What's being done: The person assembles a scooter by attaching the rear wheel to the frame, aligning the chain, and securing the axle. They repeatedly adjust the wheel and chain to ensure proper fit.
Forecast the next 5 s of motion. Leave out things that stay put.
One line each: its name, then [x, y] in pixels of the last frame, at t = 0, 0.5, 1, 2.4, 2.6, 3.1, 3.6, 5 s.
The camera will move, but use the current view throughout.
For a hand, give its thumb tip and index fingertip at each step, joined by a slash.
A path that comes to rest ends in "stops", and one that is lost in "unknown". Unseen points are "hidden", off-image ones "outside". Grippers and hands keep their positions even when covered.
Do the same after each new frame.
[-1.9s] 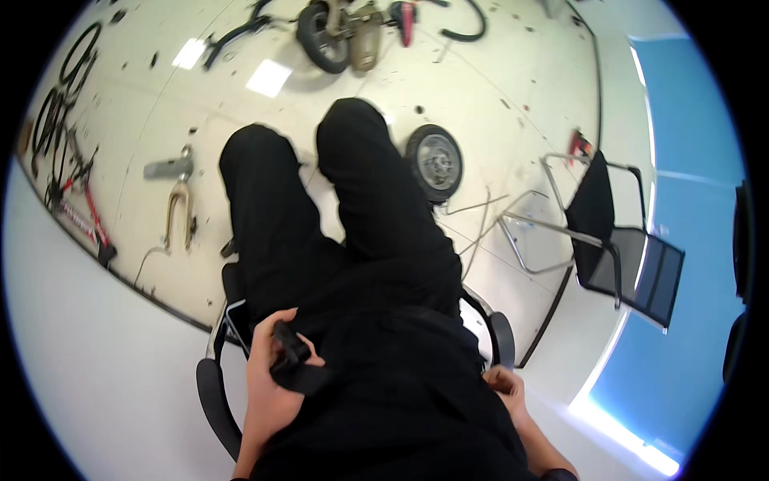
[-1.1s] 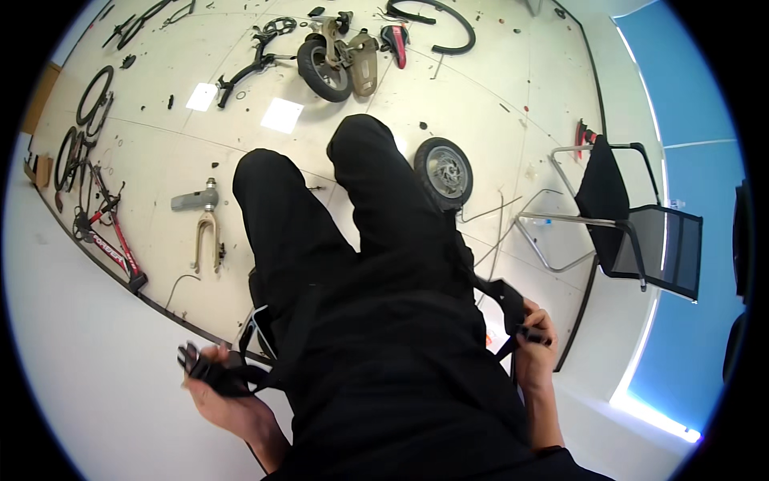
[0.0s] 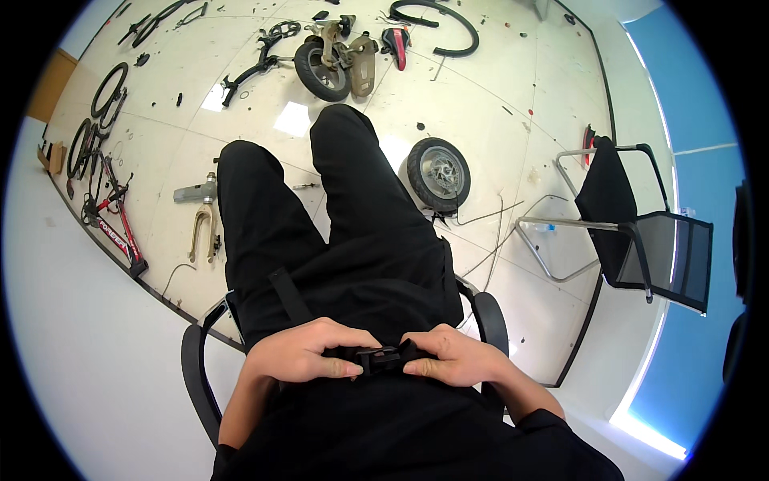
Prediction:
left hand: [359, 376]/[381, 355] [364, 375]/[368, 362] [368, 372]/[364, 357] [217, 377]/[220, 359] [230, 387]/[225, 356] [322, 404]/[320, 383] [269, 372]/[275, 377] [114, 208]/[154, 240]
right hand: [402, 371]/[411, 362] [402, 373]/[417, 364] [403, 376]/[406, 359] [392, 372]/[386, 354] [395, 362]/[387, 343] [375, 383]/[353, 363] [354, 195]/[348, 185] unknown

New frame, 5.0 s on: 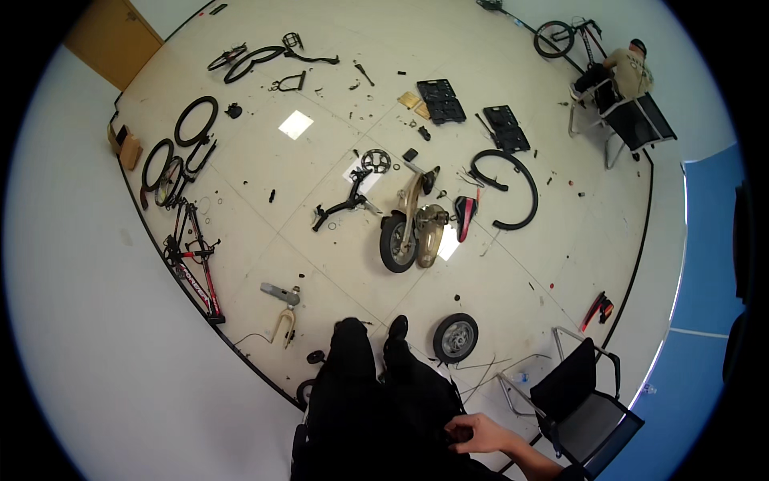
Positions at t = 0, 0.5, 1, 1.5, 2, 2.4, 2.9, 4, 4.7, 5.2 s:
gold scooter frame with black rear wheel: [406, 225] [406, 225] [406, 225] [406, 225] [406, 225] [406, 225] [405, 232] [398, 236] [394, 233] [393, 232]
left hand: [297, 409]/[313, 417] [259, 381]/[285, 399] [256, 371]/[260, 369] [244, 368]/[246, 371] [313, 330]/[311, 337] [327, 314]/[325, 321] [349, 226]/[343, 232] [388, 250]/[388, 249] [375, 250]/[375, 246] [371, 248]/[371, 243]
right hand: [448, 449]/[445, 435] [409, 413]/[419, 388] [409, 409]/[425, 405] [393, 419]/[403, 414] [442, 310]/[442, 309] [418, 243]/[423, 247] [409, 245]/[414, 250] [399, 224]/[404, 217] [403, 241]/[395, 236] [394, 240]/[395, 236]

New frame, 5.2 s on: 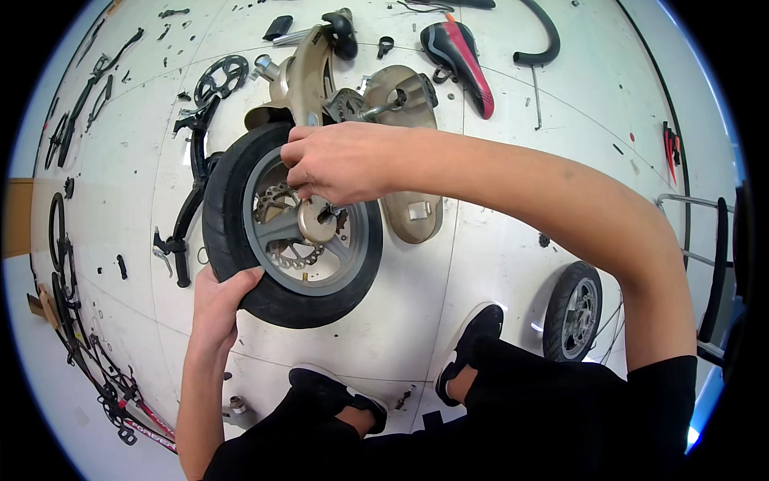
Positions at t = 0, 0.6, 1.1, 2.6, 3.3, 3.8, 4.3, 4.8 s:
gold scooter frame with black rear wheel: [300, 178] [291, 173] [287, 164] [310, 154] [262, 169] [253, 148] [402, 112] [390, 122]
left hand: [255, 270]/[256, 250] [242, 247]/[235, 235] [237, 239]/[222, 214] [211, 176]/[218, 175] [183, 211]/[186, 208] [246, 167]/[249, 169] outside/[386, 52] [370, 107]/[353, 90]
right hand: [309, 197]/[309, 184] [305, 181]/[308, 172] [320, 167]/[323, 158] [438, 136]/[407, 108] [434, 197]/[413, 169] [349, 336]/[346, 234] [466, 122]/[501, 33] [470, 123]/[459, 22]

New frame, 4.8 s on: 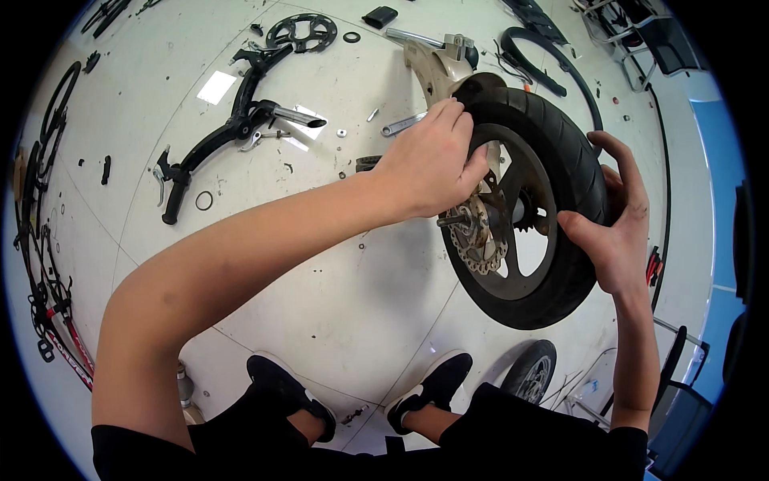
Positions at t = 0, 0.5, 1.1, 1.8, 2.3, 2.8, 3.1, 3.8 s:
gold scooter frame with black rear wheel: [505, 180] [498, 182] [491, 188] [457, 182] [460, 214] [445, 211] [448, 211] [435, 202]
left hand: [480, 152]/[466, 126] [482, 156]/[470, 130] [448, 163]/[443, 121] [482, 166]/[445, 193] [437, 200]/[415, 201] [428, 216]/[396, 194] [426, 217]/[394, 193] [392, 212]/[373, 190]
right hand: [572, 219]/[590, 136] [577, 191]/[585, 122] [559, 231]/[589, 152] [433, 280]/[454, 235] [513, 171]/[510, 182] [454, 239]/[467, 253] [441, 271]/[477, 244] [464, 213]/[456, 234]

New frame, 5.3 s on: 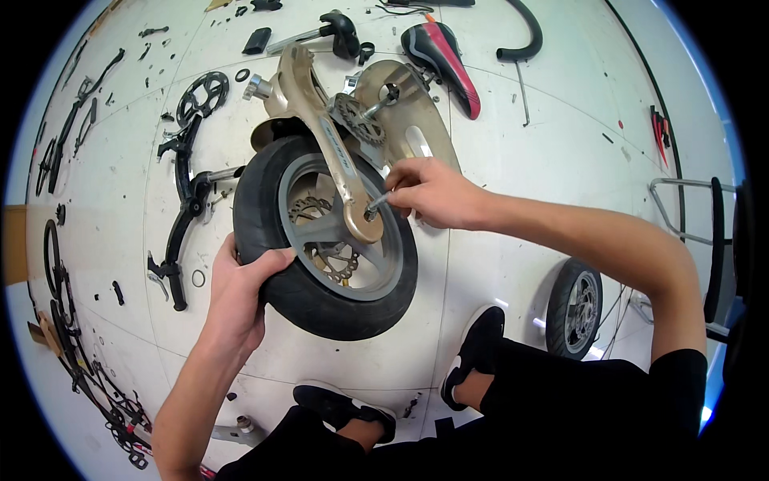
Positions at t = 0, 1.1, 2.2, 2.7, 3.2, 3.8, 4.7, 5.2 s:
gold scooter frame with black rear wheel: [327, 195] [326, 194] [306, 202] [301, 199] [298, 196] [295, 191] [309, 204] [310, 198]
left hand: [294, 250]/[275, 227] [327, 262]/[333, 256] [302, 270]/[314, 262] [327, 268]/[321, 261] [331, 268]/[330, 265] [311, 265]/[287, 249] [253, 285]/[255, 254] [257, 279]/[257, 252]
right hand: [397, 196]/[402, 202] [390, 336]/[384, 260] [367, 338]/[364, 272] [355, 328]/[349, 244] [325, 316]/[334, 239] [326, 340]/[327, 277] [342, 265]/[315, 220] [345, 261]/[318, 210]

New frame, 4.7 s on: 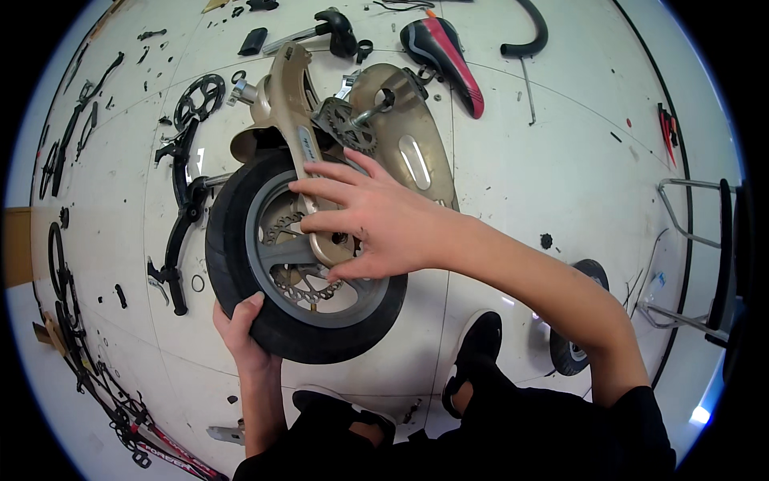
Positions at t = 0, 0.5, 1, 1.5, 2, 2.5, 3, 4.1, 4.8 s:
gold scooter frame with black rear wheel: [303, 210] [303, 204] [299, 205] [323, 204] [423, 162] [387, 166] [402, 159] [405, 157] [381, 188]
left hand: [247, 294]/[249, 261] [250, 288]/[251, 260] [235, 290]/[257, 272] [232, 295]/[255, 281] [349, 266]/[368, 259] [372, 272]/[369, 240] [391, 276]/[381, 242] [405, 273]/[393, 238] [374, 281]/[368, 251]
right hand: [337, 275]/[308, 228] [340, 270]/[311, 217] [377, 240]/[386, 254] [398, 248]/[390, 248] [474, 244]/[463, 254] [461, 236]/[448, 234] [482, 224]/[473, 234] [488, 237]/[475, 249] [463, 236]/[457, 242]

